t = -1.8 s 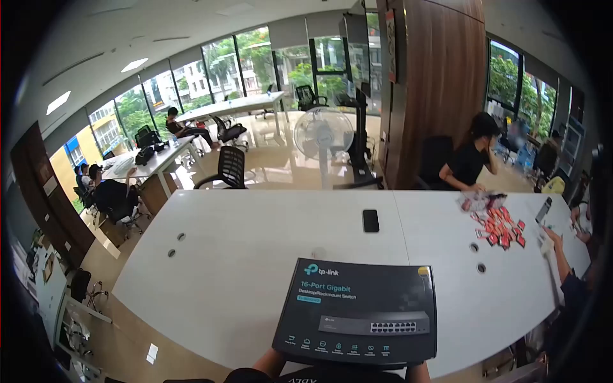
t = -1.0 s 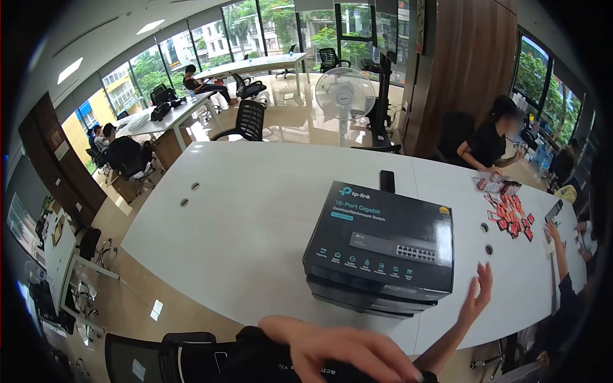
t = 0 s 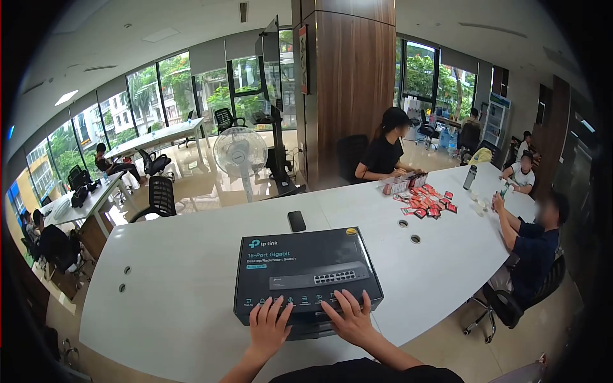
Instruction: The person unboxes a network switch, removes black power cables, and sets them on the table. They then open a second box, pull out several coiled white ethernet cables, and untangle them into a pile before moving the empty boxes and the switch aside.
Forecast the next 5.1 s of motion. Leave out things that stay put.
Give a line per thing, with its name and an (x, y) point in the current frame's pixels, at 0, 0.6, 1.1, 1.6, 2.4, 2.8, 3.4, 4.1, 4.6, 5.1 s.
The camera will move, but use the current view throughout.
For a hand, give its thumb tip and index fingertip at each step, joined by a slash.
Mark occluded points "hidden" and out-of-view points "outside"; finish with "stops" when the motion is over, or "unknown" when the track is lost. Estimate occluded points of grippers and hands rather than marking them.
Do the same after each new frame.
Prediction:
black TP-Link switch box: (305, 272) (306, 285) (303, 278) (303, 278) (299, 276) (291, 281) (281, 287) (266, 299) (274, 294) (260, 290)
bunch of black power cables: hidden hidden (303, 286) (291, 237) (150, 256) (124, 256) (187, 323) stops
single black power cable: hidden hidden hidden (300, 282) (300, 282) (300, 282) (300, 282) (227, 238) (157, 305) (201, 324)
left hand: (288, 326)/(289, 306) (263, 326)/(268, 313) (311, 275)/(300, 267) (258, 232)/(259, 221) (113, 239)/(115, 224) (56, 230)/(58, 227) (224, 283)/(219, 272) (170, 227)/(172, 219) (128, 294)/(128, 302) (204, 290)/(199, 283)
right hand: (335, 319)/(324, 304) (363, 328)/(372, 315) (319, 314)/(323, 298) (318, 250)/(315, 223) (306, 313)/(304, 292) (305, 315)/(304, 293) (302, 313)/(301, 290) (304, 303)/(305, 275) (303, 311)/(305, 289) (303, 318)/(301, 295)

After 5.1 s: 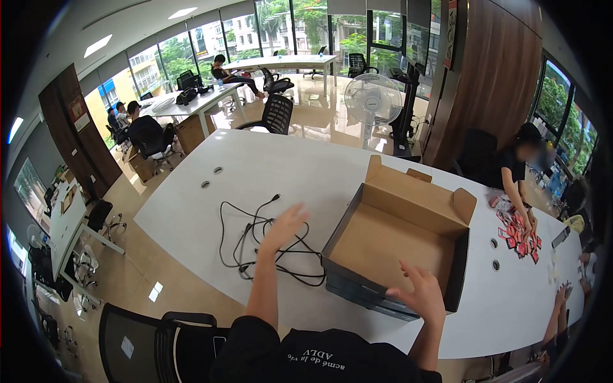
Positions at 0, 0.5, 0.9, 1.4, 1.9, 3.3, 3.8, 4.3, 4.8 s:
black TP-Link switch box: (397, 244) (445, 245) (471, 308) stops
black TP-Link switch box: (364, 293) (364, 293) (396, 252) (392, 258) (389, 260) (392, 260) (398, 267) (399, 255) (393, 247)
left hand: (305, 216)/(301, 207) (357, 279)/(355, 248) (348, 286)/(358, 251) (341, 291)/(344, 263) (328, 277)/(326, 271) (327, 277)/(335, 282) (290, 288)/(318, 300) (400, 209)/(399, 169) (395, 252)/(389, 223)
right hand: (392, 288)/(404, 264) (448, 294)/(455, 293) (459, 302)/(468, 299) (434, 314)/(437, 313) (416, 315)/(433, 297) (433, 303)/(415, 302) (455, 338)/(440, 319) (395, 261)/(413, 232) (398, 262)/(405, 256)

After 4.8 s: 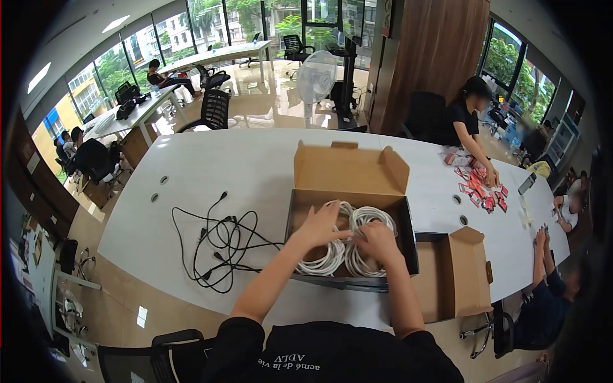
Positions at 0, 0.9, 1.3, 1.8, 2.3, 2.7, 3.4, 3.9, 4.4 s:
white ethernet cable: (370, 233) (353, 188) (359, 201) (327, 204) (329, 234) (320, 242) (297, 218) (351, 249) (330, 221)
left hand: (351, 230)/(338, 201) (330, 170)/(334, 188) (341, 185)/(339, 197) (313, 204)/(305, 196) (305, 239)/(304, 225) (298, 233)/(301, 234) (168, 256)/(180, 259) (204, 231)/(188, 226) (265, 214)/(266, 205)
right hand: (356, 240)/(363, 232) (382, 169)/(357, 179) (380, 173)/(365, 188) (346, 199)/(337, 193) (333, 200)/(327, 209) (325, 228)/(325, 218) (376, 173)/(378, 163) (433, 172)/(401, 166) (499, 212)/(476, 221)

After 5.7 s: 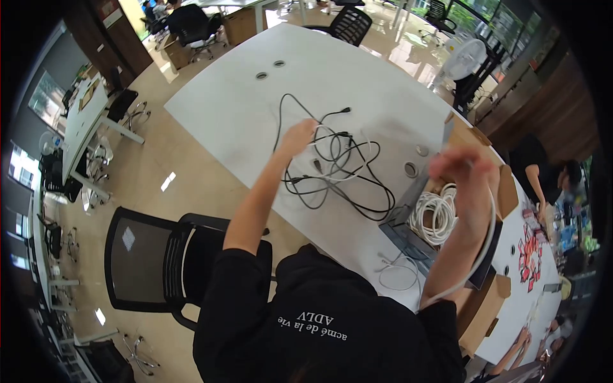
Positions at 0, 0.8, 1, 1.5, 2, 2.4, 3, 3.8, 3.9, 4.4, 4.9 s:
white ethernet cable: (359, 168) (351, 95) (308, 135) stops
white ethernet cable: (431, 218) (431, 218) (431, 218) (434, 216) (352, 184) (344, 199) (337, 178) (302, 149) stops
white ethernet cable: hidden hidden hidden hidden (431, 221) (431, 221) (431, 221) (431, 221) (434, 224) (449, 199) (348, 165)
left hand: (314, 125)/(316, 121) (254, 97)/(245, 87) (289, 118)/(271, 95) (342, 231)/(346, 226) (339, 176)/(347, 170) (327, 194)/(327, 187) (238, 142)/(236, 137) (303, 158)/(300, 146) (313, 166)/(312, 158) (374, 205)/(385, 184) (316, 184)/(321, 169)
right hand: (491, 164)/(446, 151) (386, 29)/(405, 12) (422, 116)/(436, 93) (437, 209)/(442, 201) (363, 187)/(368, 167) (366, 199)/(368, 190) (396, 183)/(400, 183) (424, 202)/(433, 196) (441, 223)/(447, 218) (457, 226)/(472, 225) (420, 189)/(424, 182)

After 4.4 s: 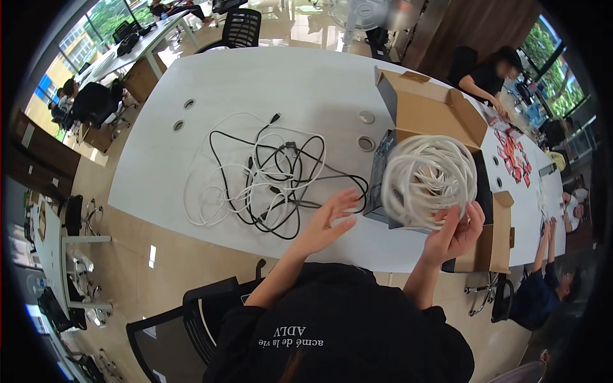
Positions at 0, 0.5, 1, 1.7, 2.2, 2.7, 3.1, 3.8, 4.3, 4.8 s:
white ethernet cable: (429, 182) (305, 193) (312, 186) (292, 190) (234, 130) (259, 139) (243, 149) stops
white ethernet cable: (427, 168) (427, 168) (427, 168) (427, 168) (429, 170) (427, 172) (454, 173) (437, 190) (284, 217) (186, 213)
left hand: (353, 223)/(352, 192) (283, 228)/(280, 210) (167, 208)/(174, 205) (306, 226)/(298, 197) (235, 134)/(225, 125) (233, 129)/(233, 137) (252, 173)/(239, 159) (200, 196)/(215, 202) (250, 213)/(269, 218) (192, 191)/(201, 190)
right hand: (449, 206)/(464, 200) (391, 179)/(392, 169) (429, 146)/(427, 135) (429, 189)/(444, 169) (431, 184)/(438, 186) (437, 180)/(442, 180) (470, 182)/(465, 182) (444, 175)/(436, 183) (321, 223)/(320, 215) (419, 186)/(411, 189)

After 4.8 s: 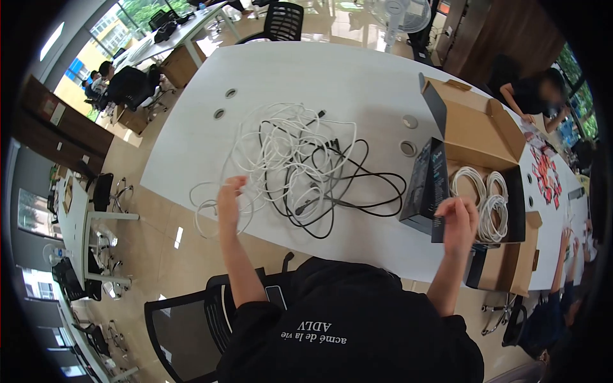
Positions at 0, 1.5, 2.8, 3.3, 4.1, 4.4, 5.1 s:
white ethernet cable: (222, 201) (246, 176) stops
white ethernet cable: (467, 188) (362, 192) (359, 253) (355, 239) (328, 224) (323, 223) (306, 215)
left hand: (233, 181)/(242, 181) (323, 196)/(333, 205) (354, 233)/(351, 238) (337, 216)/(340, 219) (302, 213)/(298, 200) (296, 204)/(291, 200) (247, 189)/(245, 189)
right hand: (460, 200)/(452, 202) (402, 204)/(394, 203) (376, 243)/(368, 235) (368, 222)/(372, 215) (357, 230)/(362, 222) (352, 242)/(355, 233) (399, 235)/(392, 233)

